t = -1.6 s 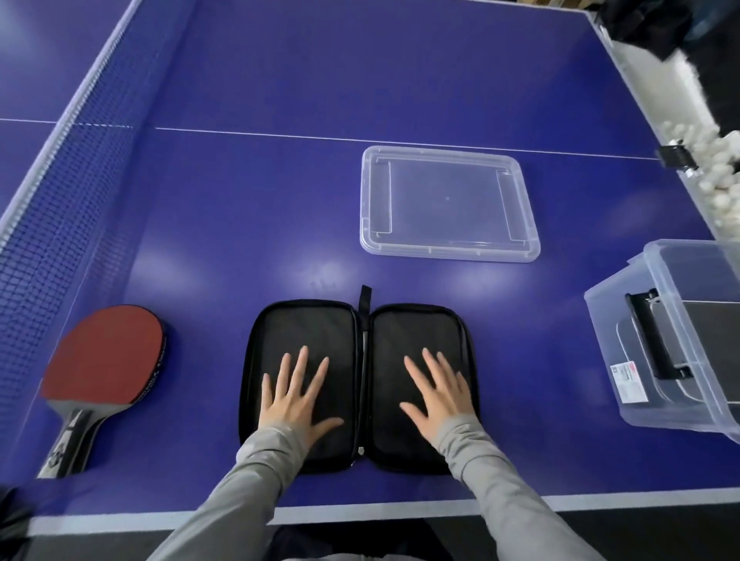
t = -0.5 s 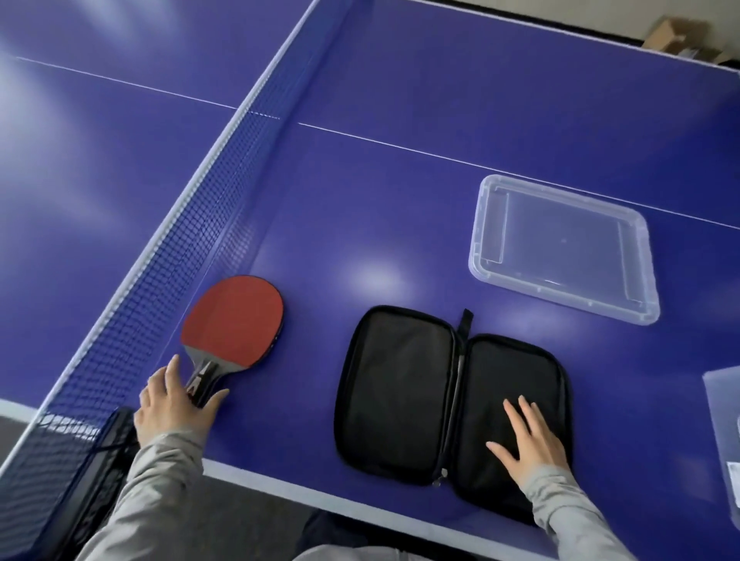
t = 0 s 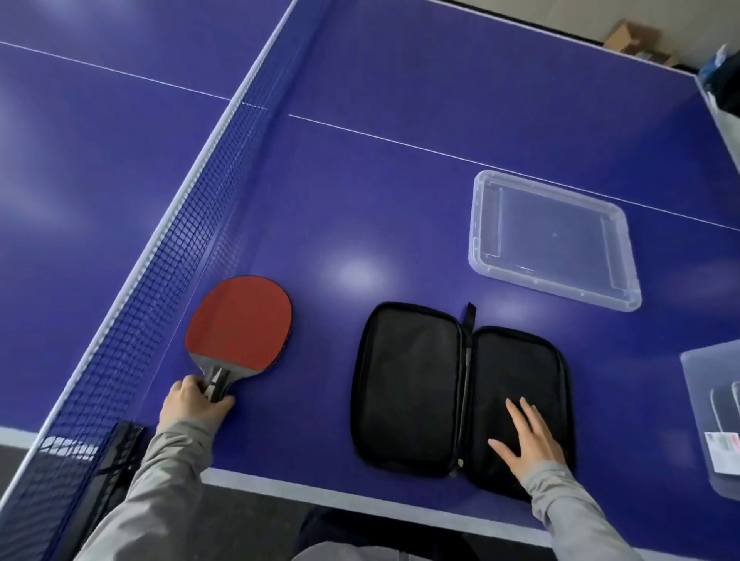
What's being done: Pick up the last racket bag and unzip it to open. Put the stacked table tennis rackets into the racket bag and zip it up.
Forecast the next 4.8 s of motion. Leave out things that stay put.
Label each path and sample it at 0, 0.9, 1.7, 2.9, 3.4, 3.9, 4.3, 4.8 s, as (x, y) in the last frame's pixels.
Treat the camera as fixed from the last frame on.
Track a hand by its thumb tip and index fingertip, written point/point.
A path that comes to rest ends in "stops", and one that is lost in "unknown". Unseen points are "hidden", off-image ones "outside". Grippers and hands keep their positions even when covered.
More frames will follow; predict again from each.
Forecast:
stacked red table tennis rackets: (236, 338) (367, 353) (512, 393) (513, 391) (516, 392) (516, 392) (516, 392) hidden
gray zippered racket bag: (462, 397) (462, 397) (462, 397) (462, 397) (462, 397) (462, 397) (474, 398) (507, 389)
left hand: (230, 402)/(201, 393) (362, 419)/(346, 412) (524, 455)/(499, 445) (535, 450)/(499, 440) (423, 428)/(376, 415) (370, 421)/(355, 415) (445, 453)/(455, 432) (596, 505)/(591, 464)
right hand: (489, 434)/(510, 395) (521, 436)/(544, 397) (559, 468)/(568, 423) (559, 469)/(567, 426) (562, 468)/(569, 426) (562, 472)/(570, 429) (572, 461)/(583, 423) (567, 426)/(584, 402)

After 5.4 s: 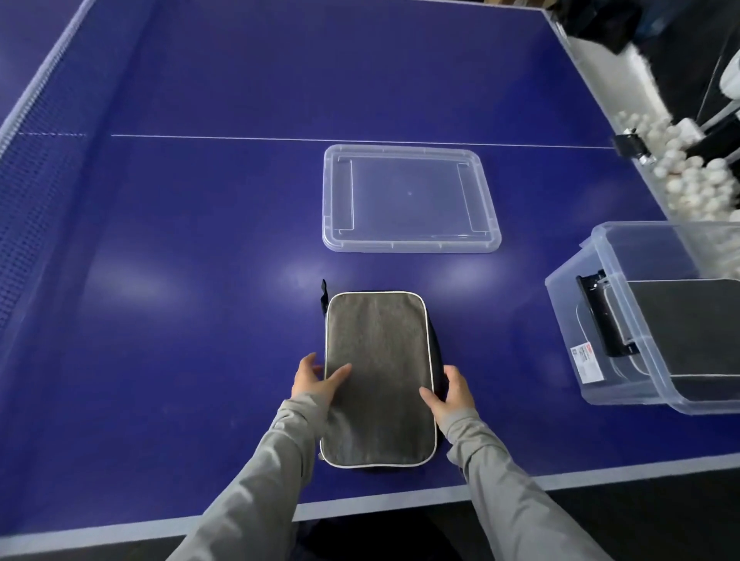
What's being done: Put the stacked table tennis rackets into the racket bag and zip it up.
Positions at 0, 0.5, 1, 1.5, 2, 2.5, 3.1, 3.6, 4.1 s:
gray zippered racket bag: (378, 378) (383, 381) (396, 384) (369, 325) (357, 321) (350, 330) (358, 346) (354, 365) (359, 383)
left hand: (350, 365)/(316, 354) (367, 363)/(340, 354) (385, 364)/(355, 356) (357, 325)/(329, 345) (349, 325)/(317, 352) (334, 328)/(305, 348) (332, 342)/(306, 332) (322, 365)/(304, 329) (335, 392)/(323, 340)
right hand: (421, 391)/(438, 372) (428, 392)/(433, 360) (447, 384)/(458, 353) (418, 415)/(444, 414) (411, 400)/(421, 403) (437, 404)/(446, 411) (466, 361)/(473, 364) (439, 351)/(444, 355) (449, 337)/(450, 335)

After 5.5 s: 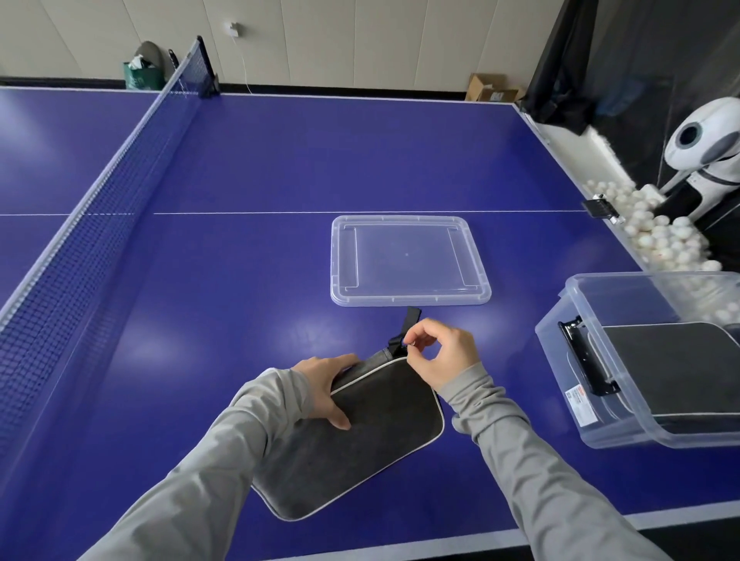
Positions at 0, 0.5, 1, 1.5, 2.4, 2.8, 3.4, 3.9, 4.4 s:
gray zippered racket bag: (350, 430) (348, 430) (363, 396) (420, 401) (688, 352) outside (696, 351) (650, 364) (652, 367)
left hand: (351, 424)/(361, 376) (353, 417)/(348, 366) (336, 380)/(329, 350) (396, 367)/(388, 351) (723, 422)/(709, 394) (687, 337)/(660, 311) (677, 353)/(636, 327) (665, 374)/(612, 350) (667, 373)/(606, 352)
right hand: (416, 346)/(411, 343) (403, 343)/(405, 314) (400, 379)/(415, 352) (464, 384)/(480, 360) outside outside outside outside/(739, 323) outside

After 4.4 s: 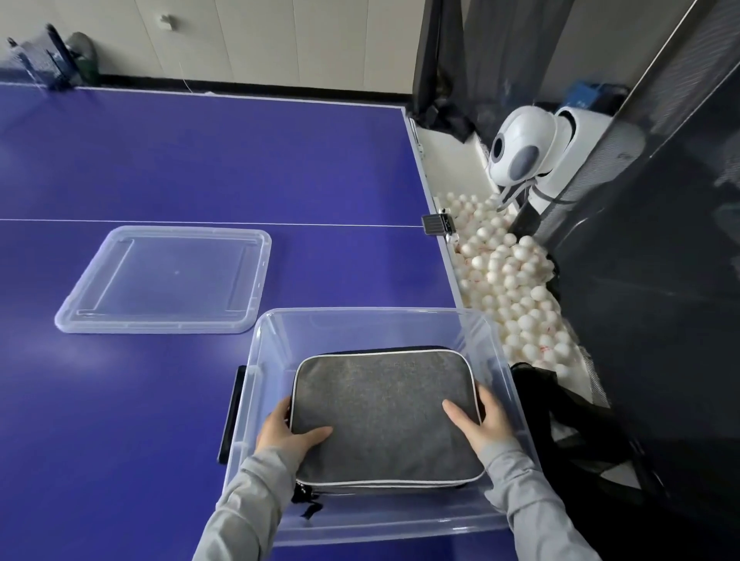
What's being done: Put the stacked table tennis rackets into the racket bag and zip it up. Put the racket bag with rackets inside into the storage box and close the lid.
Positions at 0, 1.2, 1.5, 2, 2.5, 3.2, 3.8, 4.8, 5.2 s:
clear plastic box lid: (172, 278) (172, 278) (172, 278) (172, 278) (172, 278) (178, 278) (141, 240) (326, 359) (387, 411)
left hand: (337, 434)/(305, 402) (245, 377)/(212, 331) (112, 366)/(80, 330) (45, 307)/(22, 281) (93, 287)/(62, 268) (114, 295)/(79, 275) (63, 267)/(26, 240) (226, 404)/(169, 362) (293, 456)/(233, 409)
right hand: (441, 407)/(452, 385) (366, 370)/(380, 327) (273, 334)/(289, 296) (210, 286)/(239, 260) (241, 281)/(265, 269) (245, 289)/(271, 274) (221, 253)/(253, 230) (436, 373)/(472, 337) (494, 429)/(529, 392)

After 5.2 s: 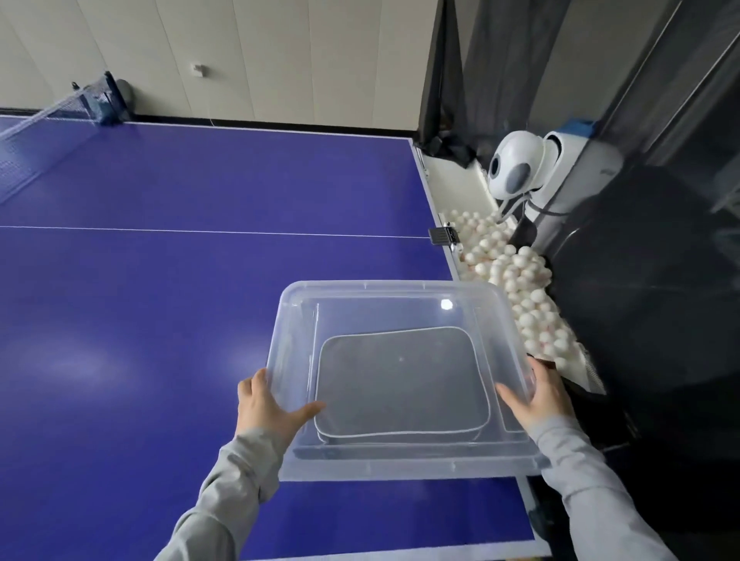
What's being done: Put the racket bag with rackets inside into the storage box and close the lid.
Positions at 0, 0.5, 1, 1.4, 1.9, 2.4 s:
left hand: (323, 404)/(272, 368) (327, 404)/(274, 371) (320, 397)/(263, 367) (311, 386)/(282, 392) (314, 402)/(272, 373) (317, 399)/(273, 365)

